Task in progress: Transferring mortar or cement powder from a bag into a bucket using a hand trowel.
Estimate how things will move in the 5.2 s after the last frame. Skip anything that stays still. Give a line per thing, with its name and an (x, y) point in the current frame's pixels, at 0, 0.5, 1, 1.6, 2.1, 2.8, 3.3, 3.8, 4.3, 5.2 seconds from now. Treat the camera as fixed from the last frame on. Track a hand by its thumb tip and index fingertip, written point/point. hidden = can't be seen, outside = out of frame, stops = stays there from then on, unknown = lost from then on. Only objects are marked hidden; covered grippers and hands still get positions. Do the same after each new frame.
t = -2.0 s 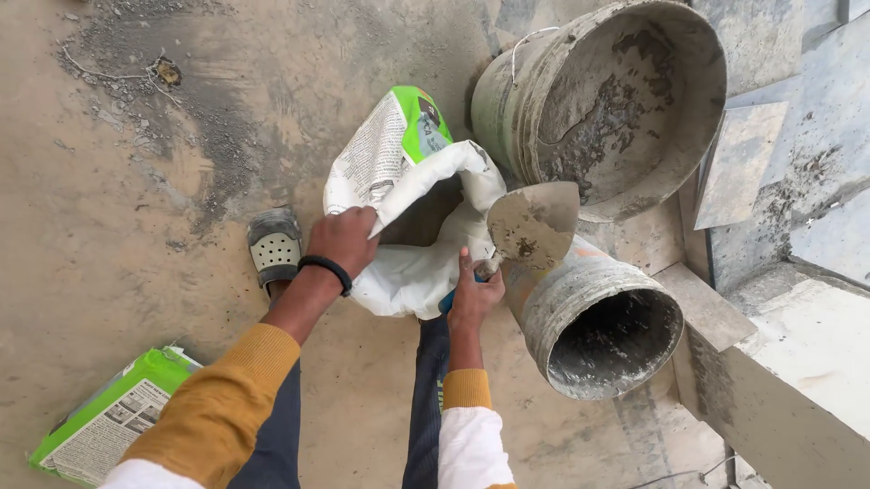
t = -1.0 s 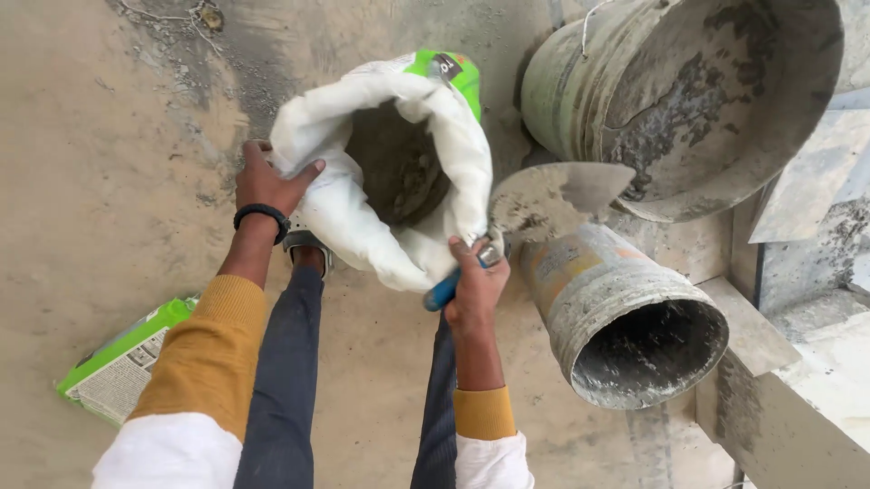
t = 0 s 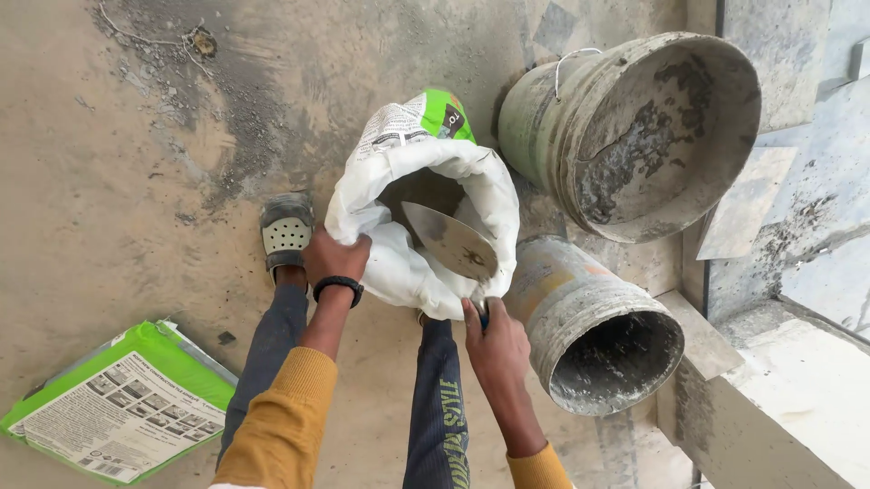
metal hand trowel with blue handle: (459, 250) (420, 228) hidden hidden hidden (415, 219) (443, 241) (591, 236) (644, 202) (700, 195)
left hand: (369, 231)/(333, 230) (358, 247)/(342, 230) (361, 295)/(349, 289) (384, 314)/(389, 317) (400, 312)/(401, 315) (385, 316)/(381, 321) (362, 356)/(354, 359) (372, 376)/(364, 378) (381, 392)/(368, 398) (387, 400)/(380, 409)
right hand: (466, 299)/(483, 311) (449, 255)/(449, 253) (457, 180)/(462, 181) (447, 201)/(444, 185) (443, 210)/(443, 199) (442, 231)/(452, 230) (478, 270)/(486, 277) (600, 283)/(604, 306) (623, 238)/(617, 259) (666, 234)/(664, 248)

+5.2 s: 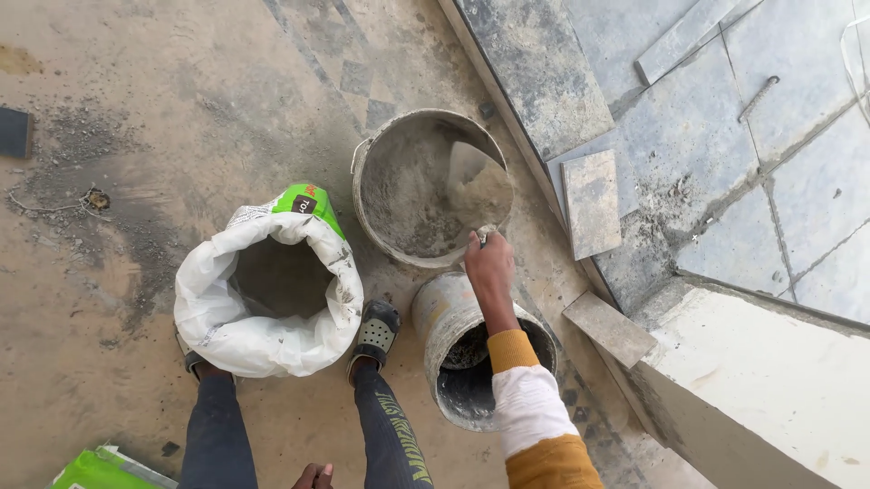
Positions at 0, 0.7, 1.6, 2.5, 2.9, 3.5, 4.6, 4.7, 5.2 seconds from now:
metal hand trowel with blue handle: (481, 197) (451, 203) (301, 291) hidden hidden hidden (332, 301) (349, 298) (458, 222)
left hand: (333, 459)/(329, 471) (323, 456)/(317, 467) (297, 431)/(305, 449) (296, 416)/(318, 422) (310, 417)/(330, 424) (327, 427)/(345, 435) (298, 415)/(302, 427) (304, 423)/(305, 434) (343, 452)/(341, 465)
right hand: (467, 234)/(477, 246) (445, 220)/(444, 242) (308, 313)/(327, 316) (337, 256)/(340, 255) (340, 265)/(345, 260) (330, 276)/(340, 273) (357, 329)/(376, 332) (376, 330)/(397, 332) (461, 258)/(480, 277)

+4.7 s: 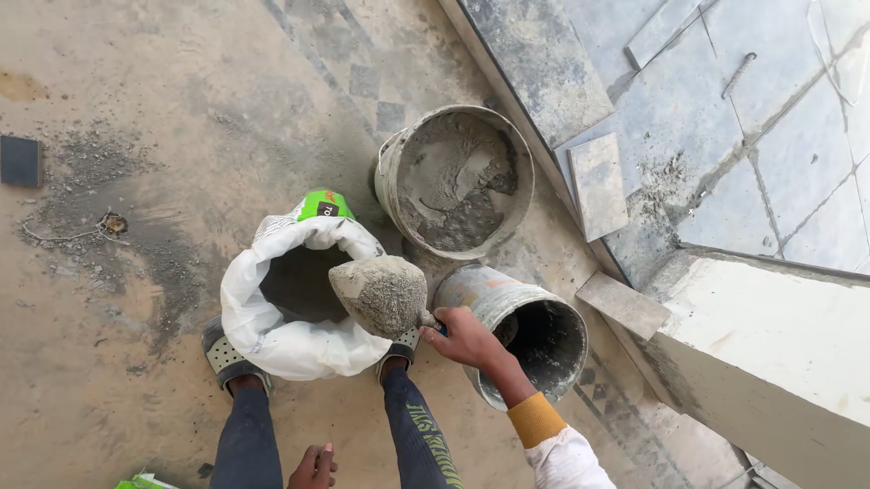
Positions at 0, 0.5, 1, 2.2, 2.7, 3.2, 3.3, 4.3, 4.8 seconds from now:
metal hand trowel with blue handle: (389, 300) (489, 215) (490, 211) (455, 226) (533, 223) (316, 291) (324, 259) hidden hidden
left hand: (332, 444)/(333, 455) (376, 471)/(374, 485) (386, 476)/outside (355, 477)/(357, 487) (333, 478)/(343, 488) (321, 483)/outside (313, 478)/(333, 484) outside outside
right hand: (422, 331)/(442, 333) (496, 251)/(516, 269) (503, 247)/(523, 265) (473, 252)/(490, 259) (501, 259)/(514, 279) (342, 314)/(354, 308) (343, 274)/(346, 271) (356, 286)/(363, 282) (355, 296)/(359, 291)

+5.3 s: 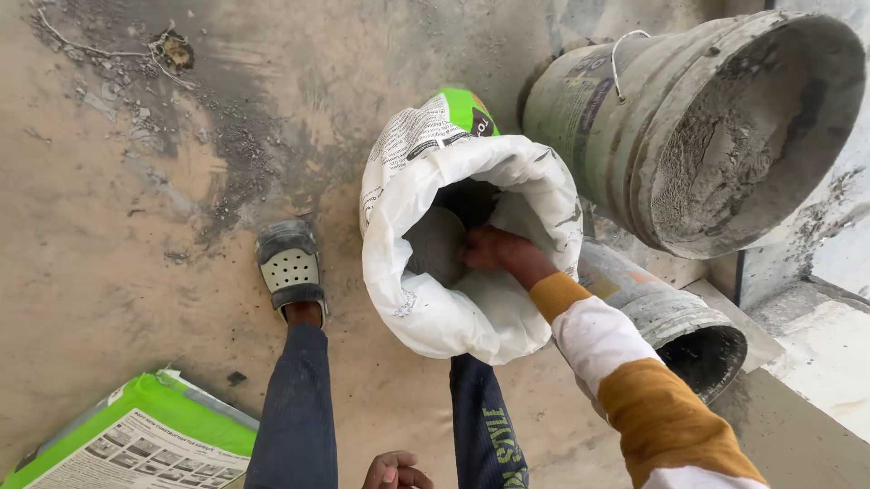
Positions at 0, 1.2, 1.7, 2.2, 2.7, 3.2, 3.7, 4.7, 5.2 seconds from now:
metal hand trowel with blue handle: (439, 247) (605, 301) (689, 193) (709, 181) (687, 199) (744, 239) (696, 227) (698, 184) (701, 210)
right hand: (459, 259)/(466, 257) (629, 340)/(640, 367) (674, 236)/(665, 263) (683, 222)/(670, 251) (681, 234)/(676, 245) (703, 257)/(687, 279) (650, 261)/(637, 283) (689, 228)/(687, 254) (692, 230)/(676, 251)

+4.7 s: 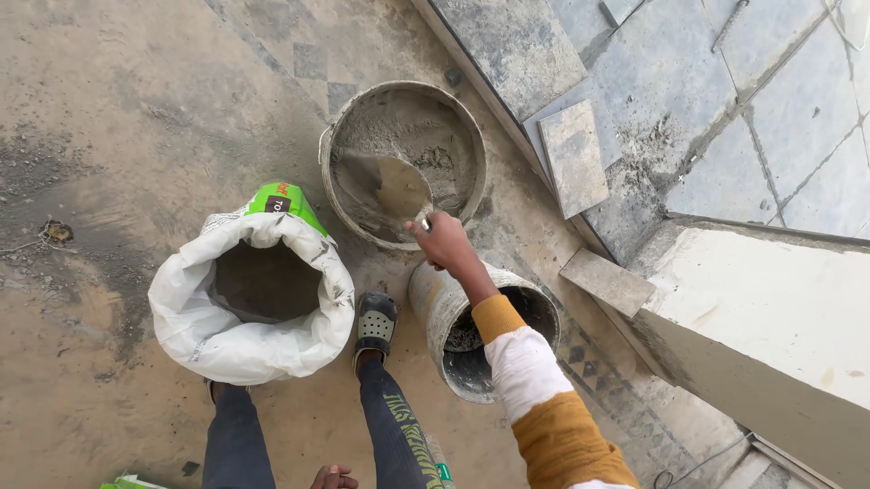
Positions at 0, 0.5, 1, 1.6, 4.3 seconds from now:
metal hand trowel with blue handle: (398, 192) (413, 207) (475, 160) (426, 180) (291, 276)
right hand: (405, 223)/(427, 240) (417, 223)/(410, 241) (472, 201)/(488, 212) (420, 239)/(445, 254) (313, 284)/(327, 275)

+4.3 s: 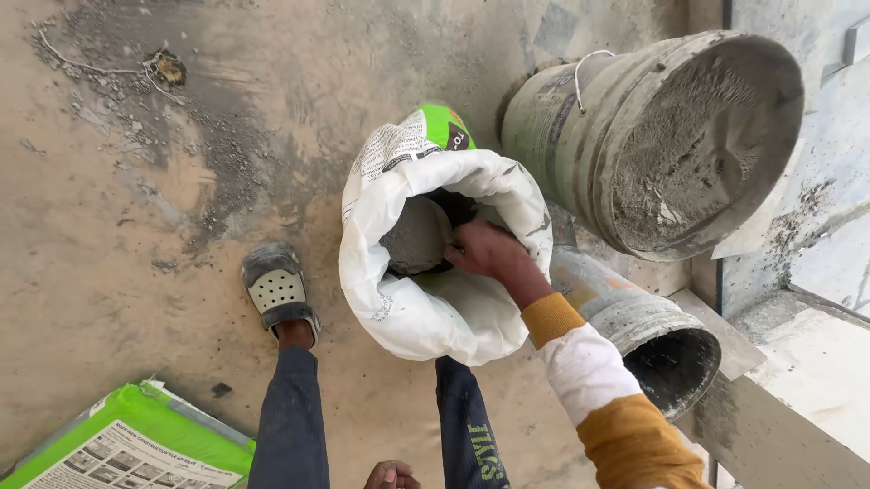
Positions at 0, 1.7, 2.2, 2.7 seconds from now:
metal hand trowel with blue handle: (421, 238) (684, 211) (727, 200) (693, 241)
right hand: (449, 258)/(464, 251) (656, 243)/(643, 269) (701, 248)/(693, 259) (679, 269)/(661, 290)

